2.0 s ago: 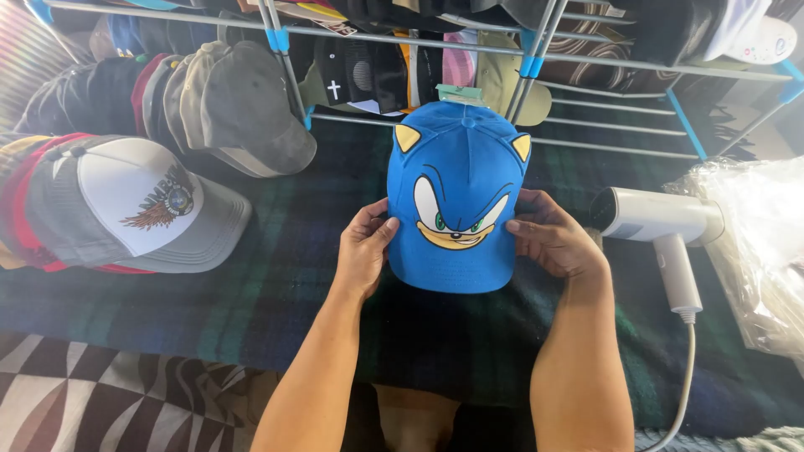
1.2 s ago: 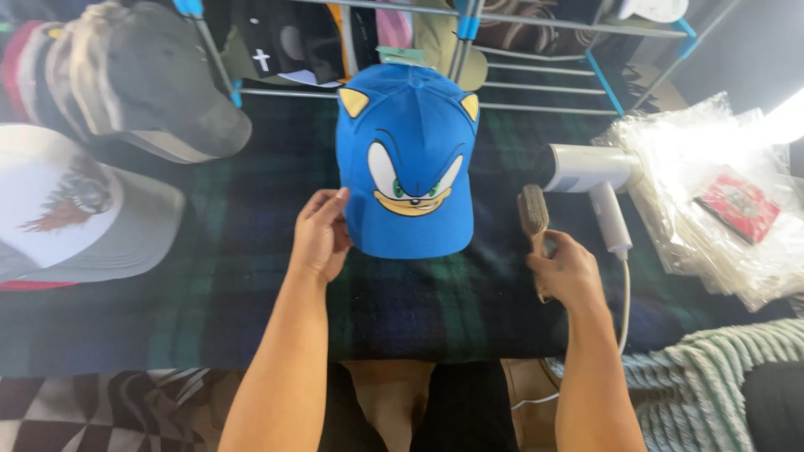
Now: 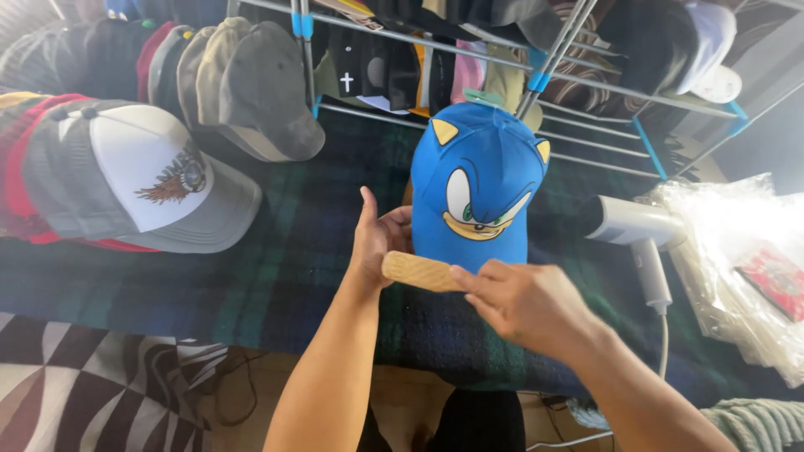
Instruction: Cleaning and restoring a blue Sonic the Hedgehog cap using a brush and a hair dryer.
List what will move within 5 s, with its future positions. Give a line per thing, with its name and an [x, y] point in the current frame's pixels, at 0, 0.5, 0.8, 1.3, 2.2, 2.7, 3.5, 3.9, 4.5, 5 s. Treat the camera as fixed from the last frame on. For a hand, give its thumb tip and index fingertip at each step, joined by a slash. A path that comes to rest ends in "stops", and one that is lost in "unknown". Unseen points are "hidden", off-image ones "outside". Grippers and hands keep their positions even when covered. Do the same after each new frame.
blue Sonic the Hedgehog cap: [476, 188] [474, 185] [476, 188] [474, 189] [481, 190] [477, 190] [475, 193] [523, 200] [498, 205] [520, 187]
wooden bristle brush: [442, 277] [425, 270] [565, 262] [577, 253] [588, 173] [610, 216] [579, 135] [576, 178] [574, 180] [593, 182]
left hand: [361, 189]/[428, 210] [349, 190]/[420, 210] [361, 186]/[427, 211] [408, 207]/[417, 213] [419, 203]/[430, 206] [413, 208]/[421, 210] [413, 208]/[421, 211] [528, 140]/[535, 119] [549, 146]/[562, 145] [546, 189]/[559, 174]
right hand: [473, 296]/[453, 276] [452, 288]/[437, 272] [583, 292]/[579, 272] [582, 284]/[588, 263] [591, 205]/[599, 186] [612, 246]/[617, 224] [596, 166]/[594, 146] [585, 202]/[583, 186] [580, 206]/[581, 189] [598, 206]/[600, 185]

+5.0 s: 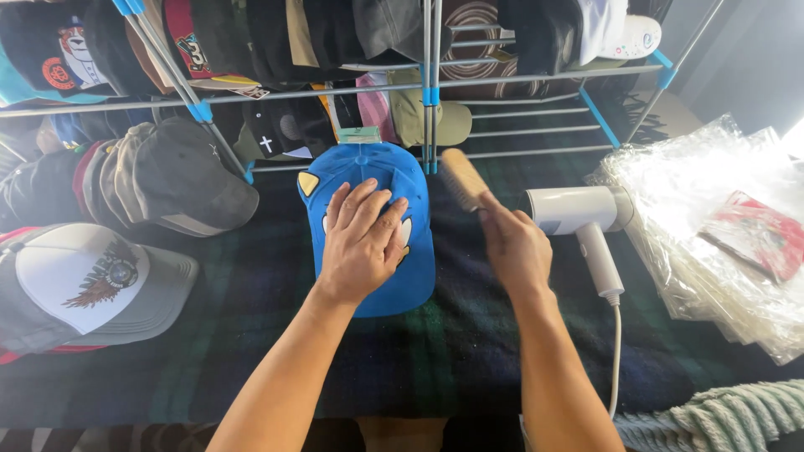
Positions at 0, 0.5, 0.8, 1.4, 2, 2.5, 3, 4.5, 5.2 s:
blue Sonic the Hedgehog cap: [369, 226] [368, 226] [368, 226] [353, 228] [348, 232] [350, 232] [350, 232] stops
wooden bristle brush: [475, 193] [469, 193] [467, 187] [466, 160] [428, 146] [453, 190] [465, 193] [462, 179] [447, 182]
left hand: [397, 221]/[407, 204] [391, 220]/[401, 204] [392, 222]/[400, 208] [391, 213]/[390, 212] [381, 200]/[387, 205] [381, 206]/[389, 200] [381, 208]/[389, 198] [388, 204]/[391, 210] [329, 254]/[323, 236]
right hand: [486, 215]/[483, 194] [479, 223]/[476, 196] [481, 215]/[478, 191] [483, 197]/[480, 176] [439, 147]/[434, 141] [460, 222]/[459, 201] [469, 227]/[477, 204] [481, 218]/[482, 190] [464, 213]/[456, 188]

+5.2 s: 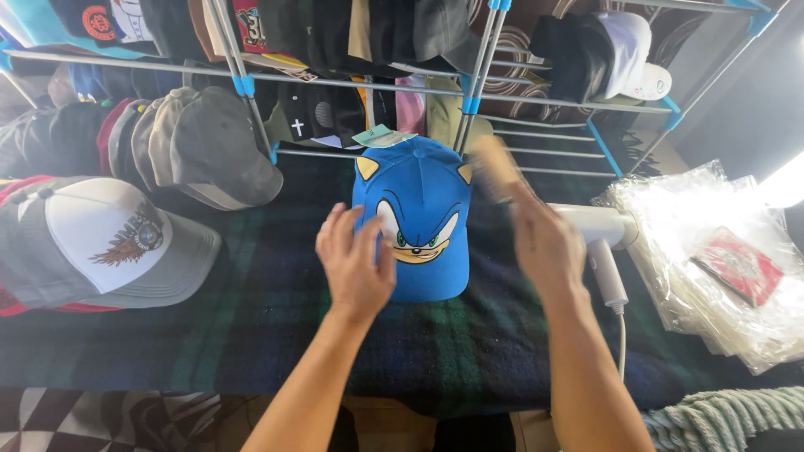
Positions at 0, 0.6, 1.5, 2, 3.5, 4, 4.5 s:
blue Sonic the Hedgehog cap: [415, 220] [410, 220] [410, 220] [410, 220] [406, 221] [395, 222] [405, 219]
wooden bristle brush: [506, 182] [432, 195] [433, 233] [504, 190] [459, 188] [362, 181] [394, 189]
left hand: [385, 237]/[383, 218] [352, 246]/[354, 229] [355, 248]/[363, 239] [352, 250]/[361, 241] [375, 168]/[364, 152] [417, 236]/[383, 199] [376, 241]/[357, 219]
right hand: [519, 212]/[513, 188] [464, 228]/[450, 207] [451, 272]/[442, 244] [511, 224]/[516, 200] [479, 224]/[483, 198] [384, 204]/[377, 172] [418, 204]/[407, 179]

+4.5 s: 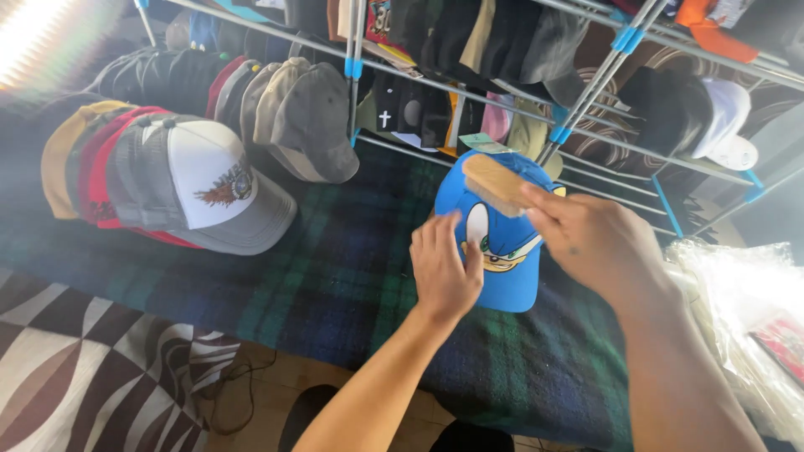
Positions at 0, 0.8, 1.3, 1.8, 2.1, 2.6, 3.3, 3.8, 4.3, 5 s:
wooden bristle brush: [511, 193] [485, 250] [494, 271] [482, 247] [430, 302] [489, 287] [613, 271] [416, 169] [444, 202] [458, 165]
left hand: [473, 240]/[460, 214] [432, 288]/[447, 286] [381, 224]/[388, 194] [373, 237]/[382, 225] [363, 232]/[372, 222] [364, 233]/[373, 225] [383, 238]/[394, 226] [415, 177]/[403, 162] [444, 216]/[429, 198] [454, 181]/[448, 164]
right hand: [537, 213]/[523, 188] [518, 273]/[503, 252] [517, 294]/[513, 277] [501, 274]/[494, 259] [455, 320]/[445, 302] [505, 308]/[506, 312] [605, 312]/[627, 288] [505, 228]/[517, 205] [527, 200]/[532, 181] [544, 233]/[559, 211]

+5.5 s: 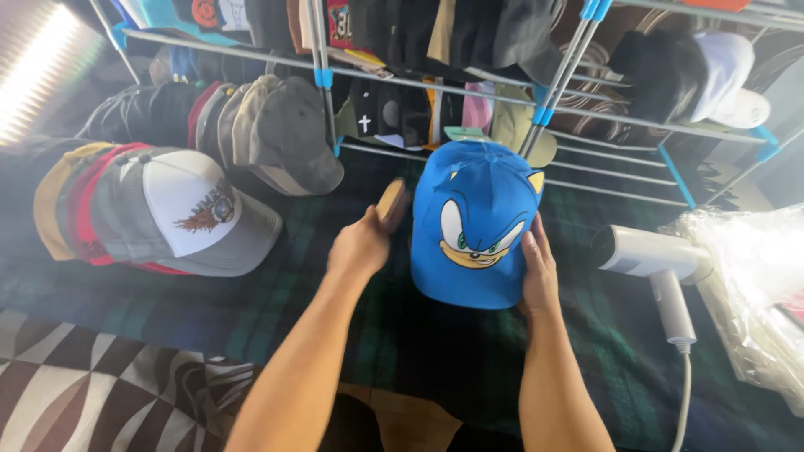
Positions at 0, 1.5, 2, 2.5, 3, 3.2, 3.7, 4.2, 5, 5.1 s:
wooden bristle brush: [388, 213] [398, 193] [403, 230] [390, 231] [364, 193] [485, 192] [497, 199] [396, 247] [389, 257] [376, 251]
left hand: [387, 221]/[373, 209] [388, 210]/[381, 182] [401, 257]/[385, 229] [374, 245]/[384, 227] [355, 220]/[351, 194] [465, 212]/[479, 180] [476, 218]/[489, 180] [395, 260]/[386, 244] [390, 270]/[381, 252] [383, 269]/[345, 239]
right hand: [523, 230]/[533, 209] [525, 240]/[537, 218] [524, 239]/[530, 215] [526, 240]/[530, 218] [525, 240]/[530, 219] [522, 241]/[528, 219] [529, 240]/[530, 217] [529, 243]/[530, 220] [524, 244]/[527, 223] [564, 246]/[560, 237]

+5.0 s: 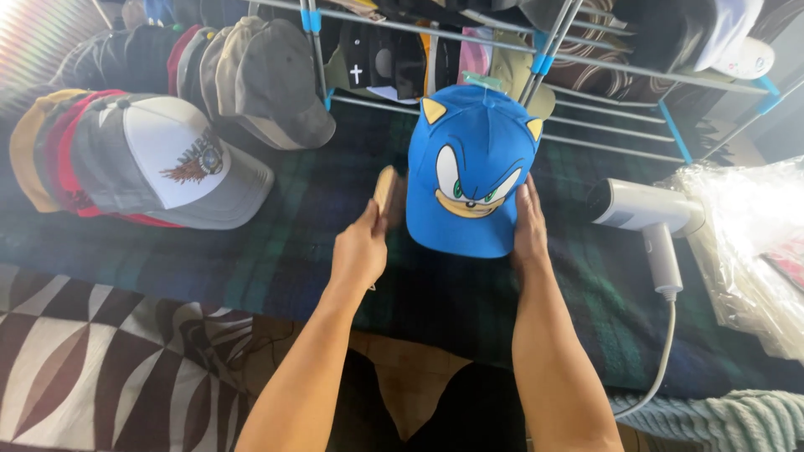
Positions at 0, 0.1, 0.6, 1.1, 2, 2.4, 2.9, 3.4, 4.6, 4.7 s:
wooden bristle brush: [384, 207] [371, 198] [424, 217] [433, 228] [597, 232] [494, 214] [476, 231] [487, 176] [517, 129] [537, 107]
left hand: [385, 219]/[376, 203] [378, 215]/[340, 187] [362, 231]/[376, 228] [345, 231]/[367, 227] [424, 227]/[428, 216] [424, 232]/[416, 212] [424, 235]/[406, 211] stops
right hand: [519, 189]/[523, 171] [558, 191]/[555, 183] [452, 261]/[442, 229] [458, 260]/[449, 234] [607, 263]/[605, 245] [516, 223]/[534, 229] [506, 237]/[496, 227] [511, 211]/[508, 188] [535, 160]/[535, 141] [558, 128]/[555, 120]

